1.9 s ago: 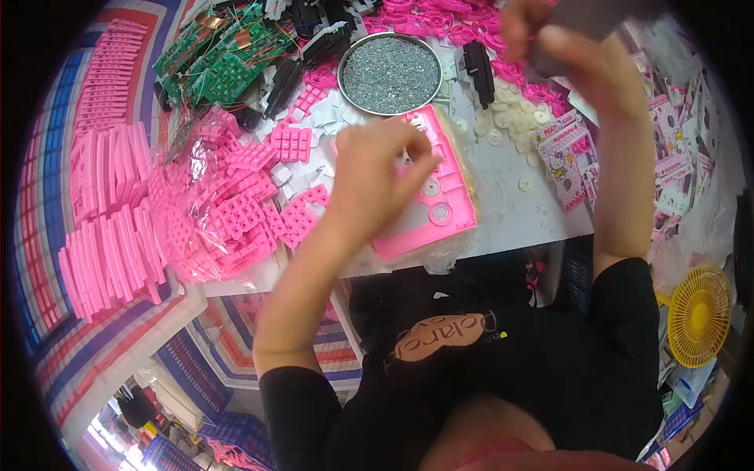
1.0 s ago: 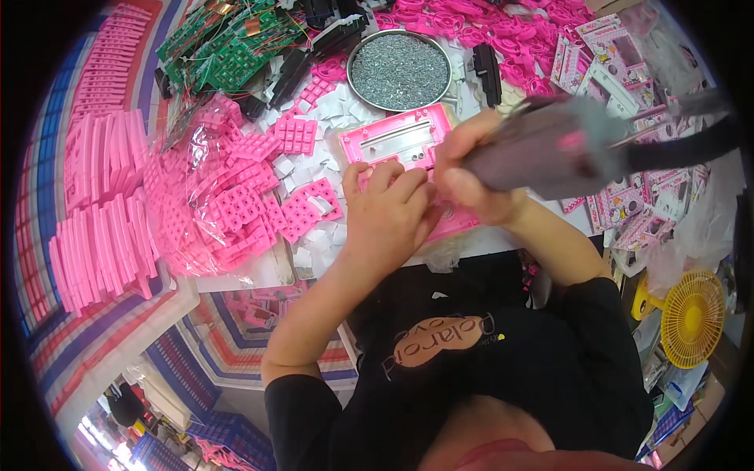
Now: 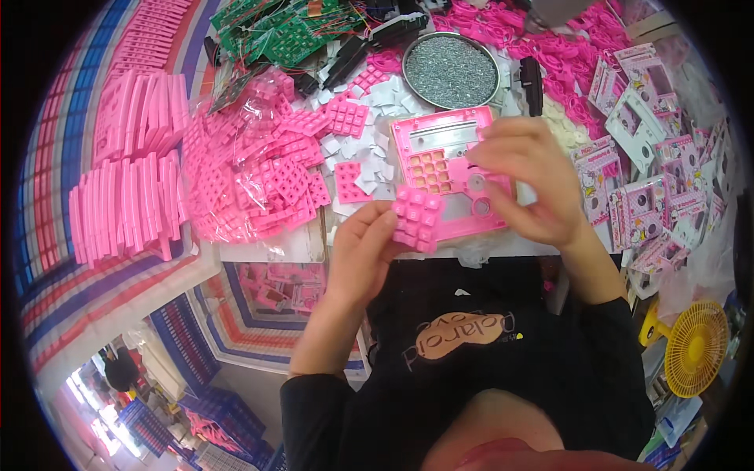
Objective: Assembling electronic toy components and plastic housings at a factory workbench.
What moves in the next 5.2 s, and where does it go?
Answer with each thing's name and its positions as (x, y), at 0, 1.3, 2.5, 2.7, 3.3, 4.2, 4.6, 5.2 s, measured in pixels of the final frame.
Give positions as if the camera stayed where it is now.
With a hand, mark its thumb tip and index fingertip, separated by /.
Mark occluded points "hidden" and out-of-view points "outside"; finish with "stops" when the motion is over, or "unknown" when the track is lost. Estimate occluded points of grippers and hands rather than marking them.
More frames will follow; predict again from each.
pink button keypad: (417, 219) hidden (434, 175) stops
brown-backed circuit board with wires: hidden hidden (238, 55) (331, 119) (373, 177) (358, 162) (345, 166) (398, 164)
left hand: (383, 213)/(404, 205) (310, 136)/(306, 127) (206, 46)/(245, 10) (290, 110)/(320, 61) (358, 191)/(373, 165) (335, 176)/(359, 154) (332, 182)/(359, 155) (387, 181)/(392, 158)
right hand: (496, 177)/(494, 143) (447, 244)/(422, 173) (445, 113)/(421, 69) (383, 81)/(347, 53) (428, 62)/(420, 27) (417, 191)/(393, 178) (426, 208)/(390, 148) (439, 206)/(448, 190)

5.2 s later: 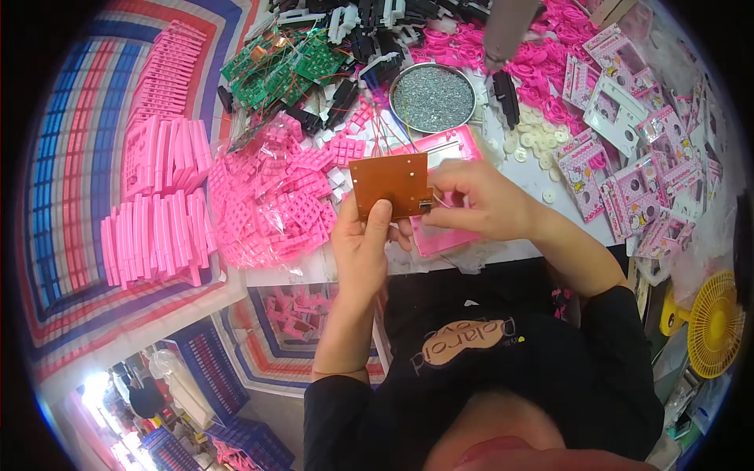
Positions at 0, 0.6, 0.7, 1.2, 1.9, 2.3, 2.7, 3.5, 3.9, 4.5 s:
gray electric screwdriver: (509, 26) (509, 26) (509, 26) (509, 26) (509, 26) hidden hidden (526, 77) (525, 127) (505, 116)
brown-backed circuit board with wires: (390, 186) (461, 248) (456, 225) (430, 192) (426, 179) (426, 190) stops
left hand: (380, 201)/(385, 181) (448, 267)/(453, 248) (447, 274)/(443, 239) (398, 260)/(382, 224) (429, 203)/(425, 182) (448, 93)/(438, 87) (435, 151)/(429, 152) (433, 213)/(433, 205) (433, 212)/(432, 207) (435, 211)/(425, 208)
right hand: (428, 218)/(437, 204) (468, 256)/(450, 230) (462, 232)/(445, 207) (433, 191)/(417, 160) (452, 222)/(438, 193) (453, 228)/(435, 197) (456, 229)/(440, 198) (434, 158)/(418, 114) (426, 184)/(424, 152) (417, 159)/(425, 141)

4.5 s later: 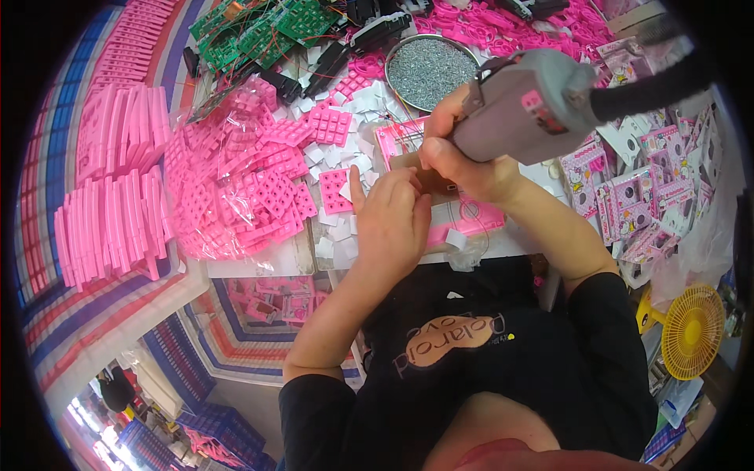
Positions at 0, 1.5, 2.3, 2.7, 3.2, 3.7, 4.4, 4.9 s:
gray electric screwdriver: (527, 108) (607, 94) (529, 173) (581, 140) (504, 80) (443, 79) hidden hidden
left hand: (426, 200)/(415, 197) (438, 86)/(427, 76) (394, 155)/(385, 164) (420, 216)/(419, 213) (458, 257)/(455, 231) (426, 226)/(422, 216) (431, 212)/(426, 202) (432, 203)/(427, 194)
right hand: (424, 143)/(436, 123) (518, 114)/(513, 78) (414, 214)/(427, 187) (457, 208)/(442, 163) (389, 142)/(391, 115) (367, 159)/(365, 128) (445, 195)/(441, 191) (449, 201)/(453, 193)

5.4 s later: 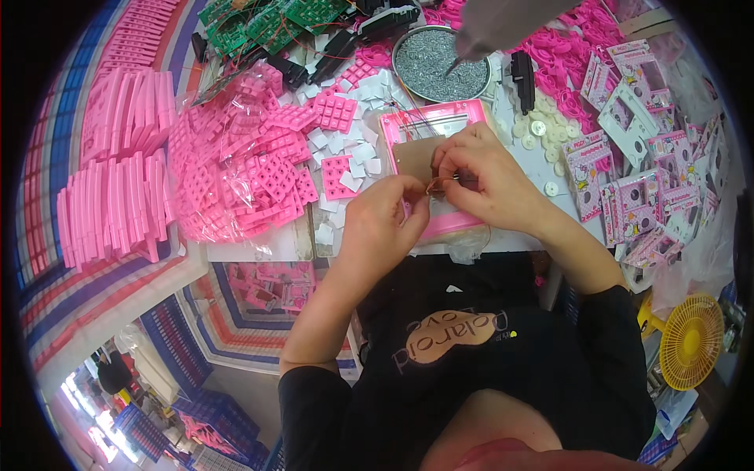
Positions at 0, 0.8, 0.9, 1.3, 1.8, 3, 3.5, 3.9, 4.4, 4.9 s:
left hand: (419, 200)/(419, 187) (422, 199)/(422, 186) (422, 198)/(423, 187) (424, 199)/(425, 194) (416, 198)/(415, 196) (416, 211)/(414, 196) (417, 217)/(422, 200) (419, 224)/(418, 214) (392, 210)/(374, 179) (379, 199)/(377, 203)
right hand: (452, 186)/(456, 183) (450, 192)/(455, 184) (450, 193)/(455, 184) (441, 186)/(444, 173) (443, 206)/(440, 194) (464, 237)/(442, 217) (463, 241)/(446, 220) (472, 239)/(456, 225) (461, 238)/(442, 221) (451, 236)/(425, 208)

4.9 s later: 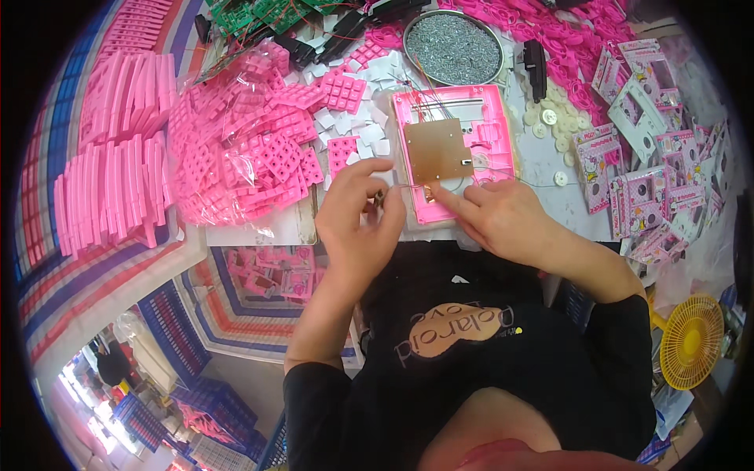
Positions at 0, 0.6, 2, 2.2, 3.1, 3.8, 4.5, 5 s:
left hand: (388, 181)/(385, 185) (425, 182)/(419, 173) (463, 223)/(486, 209) (461, 230)/(494, 208) (413, 106)/(396, 93) (435, 120)/(442, 101) (446, 122)/(445, 116) (453, 125)/(446, 119)
right hand: (459, 222)/(433, 193) (459, 221)/(437, 191) (497, 213)/(497, 197) (505, 224)/(499, 193) (447, 116)/(455, 113) (428, 79)/(410, 72) (476, 162)/(475, 152) (483, 151)/(476, 138)

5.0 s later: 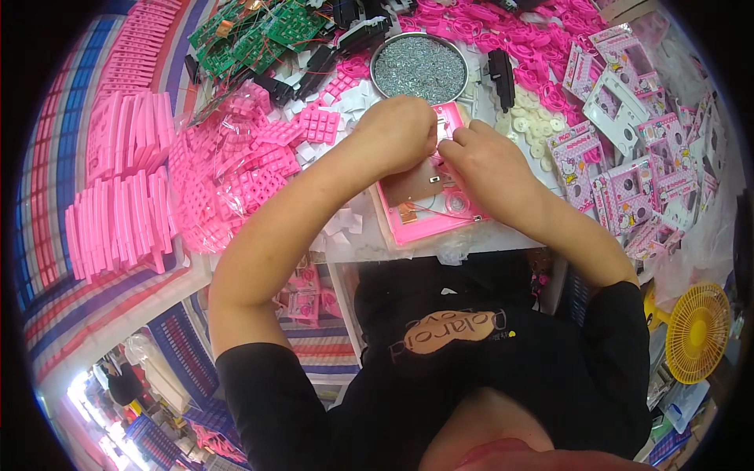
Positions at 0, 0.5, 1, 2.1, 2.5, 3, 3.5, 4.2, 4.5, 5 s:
black plastic module: hidden hidden hidden hidden hidden hidden hidden (415, 172) (410, 182) (401, 193)
left hand: (427, 145)/(419, 140) (424, 138)/(420, 135) (427, 137)/(426, 134) (404, 146)/(397, 115) (401, 149)/(395, 147) (388, 150)/(381, 147) (393, 155)/(390, 149) (389, 161)/(389, 153) (385, 170)/(391, 160) (386, 177)/(388, 164)
right hand: (457, 168)/(449, 155) (440, 149)/(443, 139) (453, 169)/(448, 161) (418, 139)/(406, 120) (420, 159)/(412, 140) (467, 135)/(461, 120) outside (451, 181)/(434, 153) (440, 191)/(409, 162) (430, 202)/(407, 176)

